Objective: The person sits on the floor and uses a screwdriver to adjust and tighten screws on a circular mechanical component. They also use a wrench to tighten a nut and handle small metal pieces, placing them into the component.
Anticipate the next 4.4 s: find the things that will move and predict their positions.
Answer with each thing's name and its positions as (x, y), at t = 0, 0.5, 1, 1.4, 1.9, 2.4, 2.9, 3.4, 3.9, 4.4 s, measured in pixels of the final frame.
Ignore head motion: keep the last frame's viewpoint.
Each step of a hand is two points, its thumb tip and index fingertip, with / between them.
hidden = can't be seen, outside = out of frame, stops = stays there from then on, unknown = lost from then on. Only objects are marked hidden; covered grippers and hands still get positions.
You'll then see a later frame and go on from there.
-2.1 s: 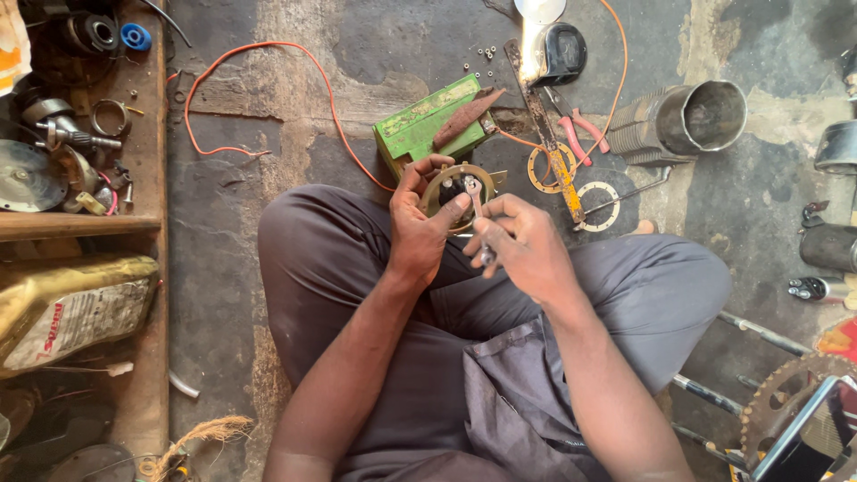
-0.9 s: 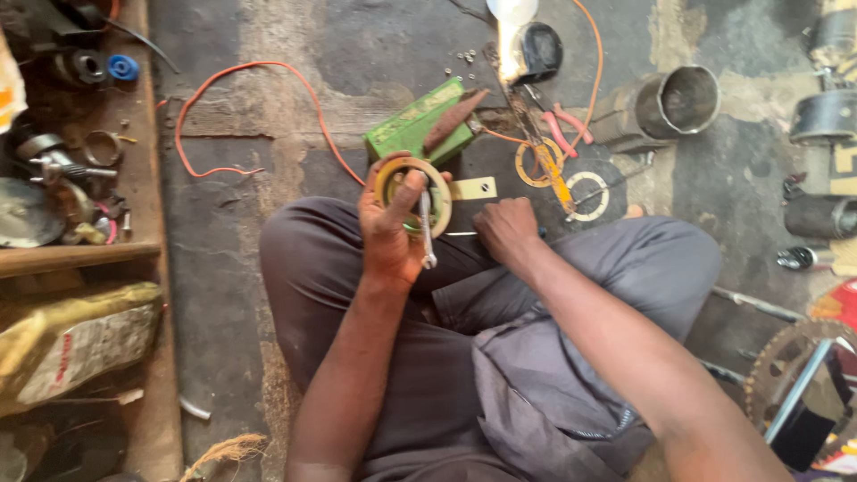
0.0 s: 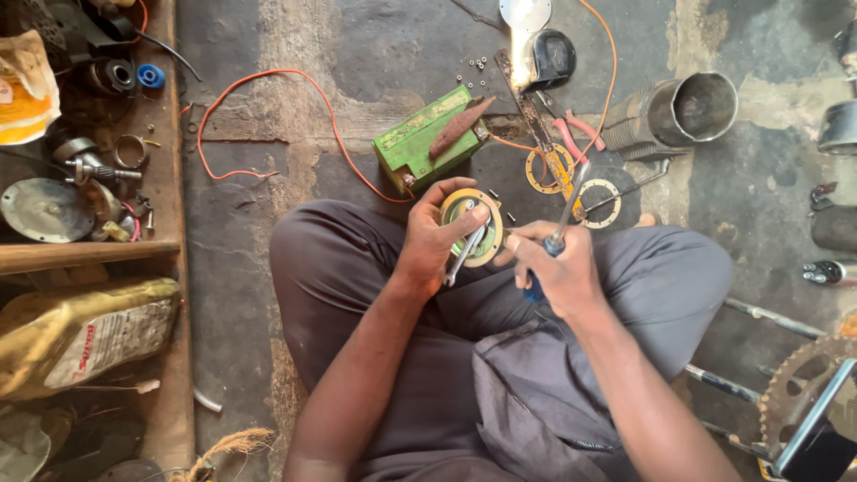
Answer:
round brass horn housing with bracket: (470, 228) (492, 207) (520, 235) (476, 196) (485, 198) (489, 203) (498, 222) (489, 214) (479, 207) (490, 222)
blue-handled screwdriver: (556, 240) (546, 246) (541, 256) (549, 249) (545, 266) (556, 270) (560, 273) (554, 278) (540, 266) (565, 277)
left hand: (482, 211)/(473, 182) (498, 214)/(497, 197) (519, 236)/(525, 220) (439, 196)/(449, 191) (456, 192)/(475, 181) (465, 196)/(486, 187) (488, 216)/(495, 207) (481, 207)/(487, 197) (469, 202)/(474, 192) (480, 213)/(488, 204)
right hand: (511, 239)/(503, 239) (512, 239)/(504, 234) (515, 260)/(539, 269) (555, 285)/(552, 232) (553, 291)/(547, 244) (566, 295)/(556, 250) (583, 319)/(567, 272) (560, 314)/(568, 279) (548, 282)/(551, 253) (576, 303)/(584, 270)

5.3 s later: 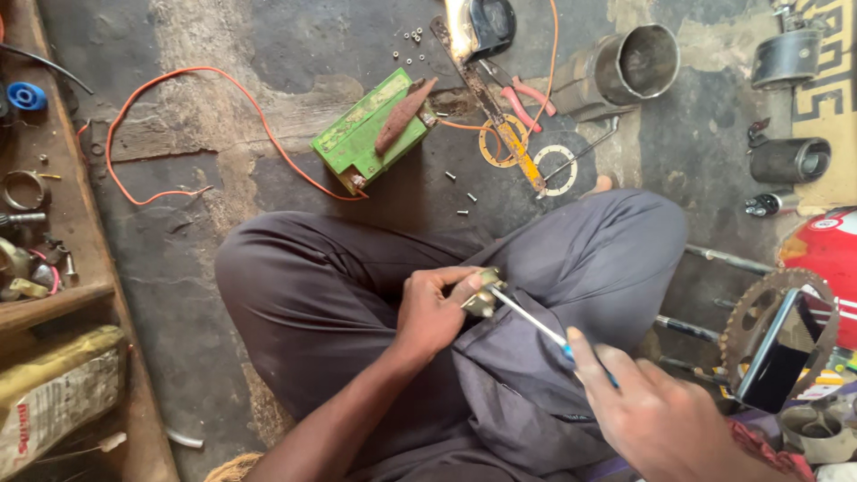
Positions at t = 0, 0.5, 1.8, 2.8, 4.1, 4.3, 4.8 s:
round brass horn housing with bracket: (482, 292) (488, 292) (492, 290) (496, 298) (459, 210) (470, 179) (469, 141)
blue-handled screwdriver: (562, 344) (567, 345) (541, 354) (542, 360) (524, 407) (529, 394) (529, 394)
left hand: (479, 276)/(484, 270) (481, 276)/(487, 269) (486, 278)/(491, 269) (493, 287)/(501, 277) (429, 194)/(447, 185) (455, 178)/(456, 150) (463, 172)/(471, 138)
right hand: (591, 378)/(577, 333) (615, 387)/(576, 328) (558, 387)/(565, 350) (558, 395)/(572, 360) (546, 419)/(550, 384) (593, 250)/(554, 187) (518, 95)/(455, 88)

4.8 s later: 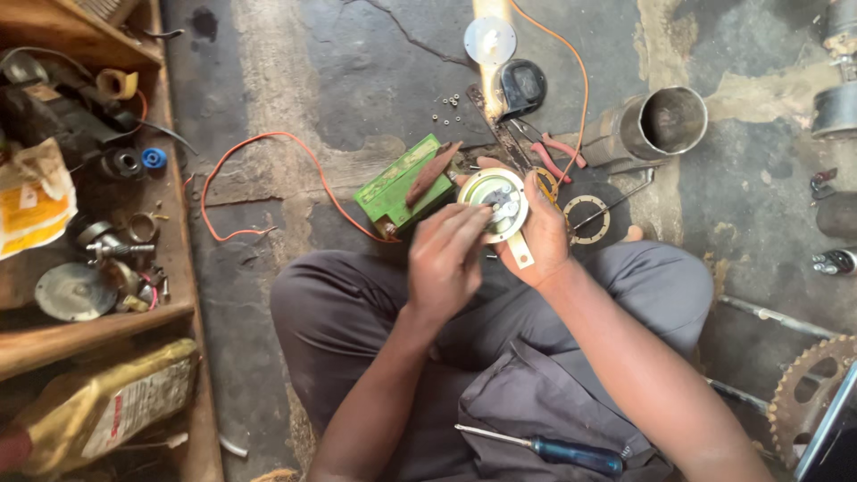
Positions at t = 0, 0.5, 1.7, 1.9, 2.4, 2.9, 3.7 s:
round brass horn housing with bracket: (493, 205) (492, 204) (547, 186) (539, 191) (504, 256) (472, 250) (487, 250)
small silver wrench: (483, 208) (480, 209) (476, 244) (483, 247) hidden hidden hidden
left hand: (481, 235)/(485, 209) (458, 225)/(463, 207) (466, 254)/(466, 244) (480, 228)/(463, 197) (520, 301)/(487, 199) (497, 268)/(437, 213) (507, 268)/(476, 238)
right hand: (538, 168)/(483, 158) (532, 175)/(485, 156) (595, 167)/(541, 135) (591, 167)/(525, 147) (529, 228)/(486, 216) (536, 186)/(481, 201) (525, 205)/(474, 215)

